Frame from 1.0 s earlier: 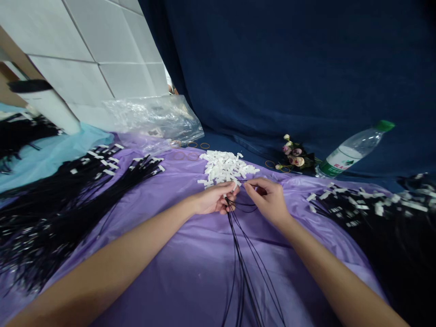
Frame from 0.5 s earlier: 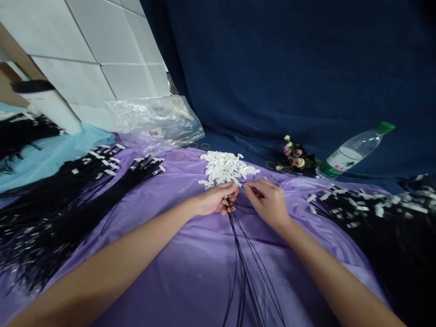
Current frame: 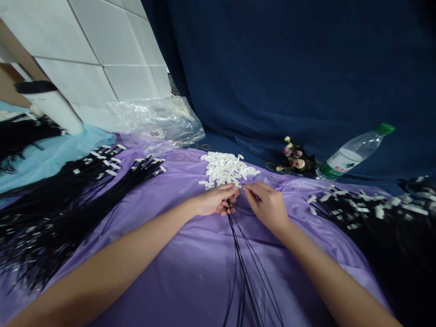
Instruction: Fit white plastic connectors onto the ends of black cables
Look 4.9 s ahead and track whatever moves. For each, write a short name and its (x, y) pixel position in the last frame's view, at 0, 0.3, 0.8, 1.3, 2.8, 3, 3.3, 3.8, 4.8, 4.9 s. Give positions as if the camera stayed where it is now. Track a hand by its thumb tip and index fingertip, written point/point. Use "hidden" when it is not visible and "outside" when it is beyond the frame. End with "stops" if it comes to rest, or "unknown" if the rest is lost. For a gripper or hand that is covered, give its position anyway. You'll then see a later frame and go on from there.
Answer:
left hand: (240, 187)/(235, 196) (241, 188)/(235, 197) (239, 183)/(234, 194) (237, 182)/(234, 191) (236, 181)/(234, 192) (237, 181)/(234, 192) (236, 179)/(234, 191) (236, 178)/(235, 190) (236, 179)/(238, 188) (237, 179)/(239, 188)
right hand: (247, 189)/(243, 192) (246, 191)/(242, 193) (252, 186)/(249, 180) (239, 206)/(236, 206) (282, 162)/(277, 167) unknown

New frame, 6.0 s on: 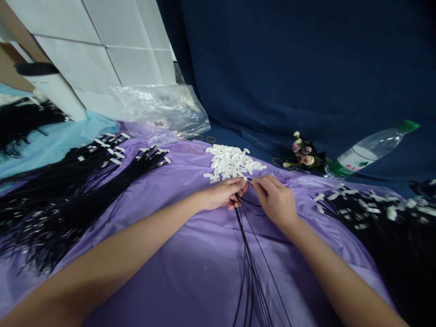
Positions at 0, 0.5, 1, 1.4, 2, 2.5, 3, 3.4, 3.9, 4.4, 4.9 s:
bunch of black cables: (242, 219) (240, 215) (240, 215) (240, 217) (241, 217) (241, 217) (241, 218) (241, 219) (242, 226) (264, 238) (297, 227)
white plastic connector: (245, 179) (240, 174) (241, 177) (241, 177) (244, 179) (245, 180) (245, 179) (245, 181) (245, 184) (262, 188) (283, 194)
left hand: (250, 181)/(245, 191) (241, 173)/(239, 183) (245, 175)/(241, 185) (244, 176)/(241, 186) (248, 177)/(241, 189) (247, 177)/(241, 189) (247, 178)/(242, 190) (247, 181)/(242, 191) (250, 187)/(242, 193) (267, 192)/(259, 198) (289, 195)/(282, 206)
right hand: (255, 184)/(251, 184) (249, 208)/(241, 212) (339, 142)/(330, 142) (254, 184)/(250, 182) (257, 185)/(253, 188) (256, 185)/(251, 186) (256, 184)/(251, 186) (254, 184)/(251, 184) (246, 218)/(238, 213) (275, 222)/(265, 219) (391, 193)/(383, 187)

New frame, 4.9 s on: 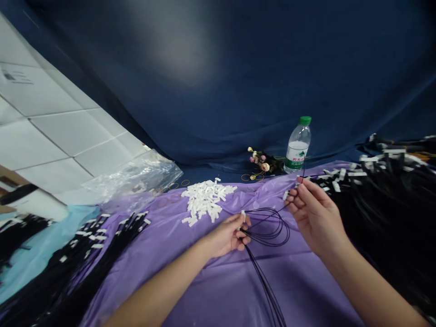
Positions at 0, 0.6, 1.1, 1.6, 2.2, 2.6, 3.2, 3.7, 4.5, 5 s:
bunch of black cables: (256, 243) (262, 246) (258, 248) (259, 250) (259, 250) (260, 252) (258, 253) (260, 254) (257, 235) (256, 234)
white plastic connector: (243, 214) (244, 216) (243, 216) (245, 219) (246, 219) (248, 221) (248, 223) (248, 221) (237, 210) (236, 211)
left hand: (246, 214)/(248, 225) (249, 216)/(252, 218) (247, 218)/(249, 225) (247, 219)/(251, 226) (248, 220)/(248, 232) (250, 224)/(250, 235) (251, 225)/(253, 236) (251, 223)/(253, 234) (239, 209)/(243, 216) (238, 209)/(243, 214)
right hand: (296, 187)/(296, 181) (274, 209)/(272, 208) (261, 225)/(262, 232) (261, 224)/(262, 232) (258, 223)/(267, 236) (261, 227)/(259, 229) (258, 224)/(258, 234) (258, 227)/(254, 231) (265, 241)/(256, 240) (257, 248)/(245, 248)

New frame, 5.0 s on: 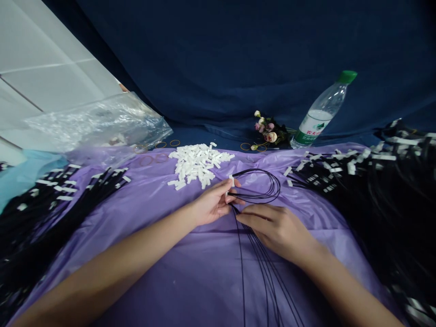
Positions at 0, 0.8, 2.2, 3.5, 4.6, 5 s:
bunch of black cables: (251, 207) (255, 207) (256, 208) (254, 216) (253, 222) (254, 222)
white plastic connector: (231, 180) (233, 181) (234, 182) (237, 185) (241, 189) (242, 189)
left hand: (234, 179)/(238, 185) (235, 180)/(239, 186) (238, 182)/(242, 189) (239, 184)/(245, 192) (243, 188)/(250, 197) (244, 190)/(252, 199)
right hand: (251, 222)/(237, 220) (254, 218)/(241, 216) (252, 226)/(240, 223) (265, 203)/(264, 206) (259, 205)/(256, 202) (254, 205)/(253, 205)

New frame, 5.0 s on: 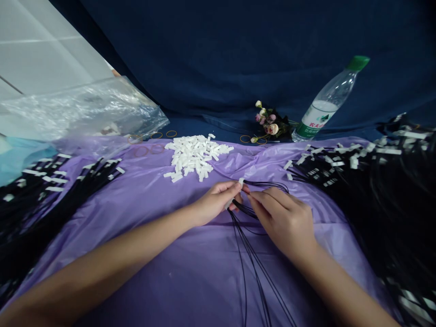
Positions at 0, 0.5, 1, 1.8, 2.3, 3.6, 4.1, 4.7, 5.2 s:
bunch of black cables: (252, 216) (249, 210) (252, 203) (252, 199) (252, 199) (256, 209) stops
white plastic connector: (240, 183) (236, 176) (236, 177) (237, 176) (238, 176) (236, 177) (236, 177) (234, 176) (238, 179)
left hand: (243, 183)/(250, 192) (239, 175)/(244, 184) (239, 175)/(245, 184) (240, 177)/(245, 184) (240, 177)/(245, 184) (238, 178)/(245, 185) (237, 176)/(245, 184) (236, 175)/(245, 183) (239, 179)/(249, 187)
right hand: (253, 199)/(251, 199) (255, 213)/(245, 212) (246, 216)/(243, 219) (247, 211)/(246, 219) (248, 207)/(248, 216) (265, 197)/(265, 201) (269, 199)/(272, 211) (269, 200)/(268, 208) (261, 198)/(257, 190)

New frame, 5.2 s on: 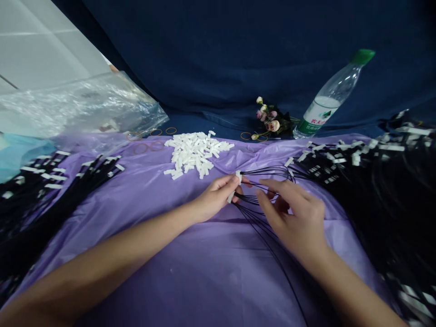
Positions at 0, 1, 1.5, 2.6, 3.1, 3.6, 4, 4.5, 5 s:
bunch of black cables: (256, 205) (256, 201) (249, 192) (242, 190) (250, 198) (251, 203) stops
white plastic connector: (238, 176) (233, 170) (224, 164) (221, 168) (228, 171) (233, 174) stops
left hand: (240, 176)/(250, 183) (236, 169)/(243, 176) (225, 162)/(232, 168) (223, 164)/(227, 172) (231, 168)/(233, 175) (235, 171)/(240, 180) (236, 172)/(242, 180) stops
right hand: (262, 195)/(258, 187) (273, 193)/(272, 186) (249, 222)/(247, 219) (310, 183)/(298, 189) (275, 195)/(269, 189) (260, 197)/(256, 200) stops

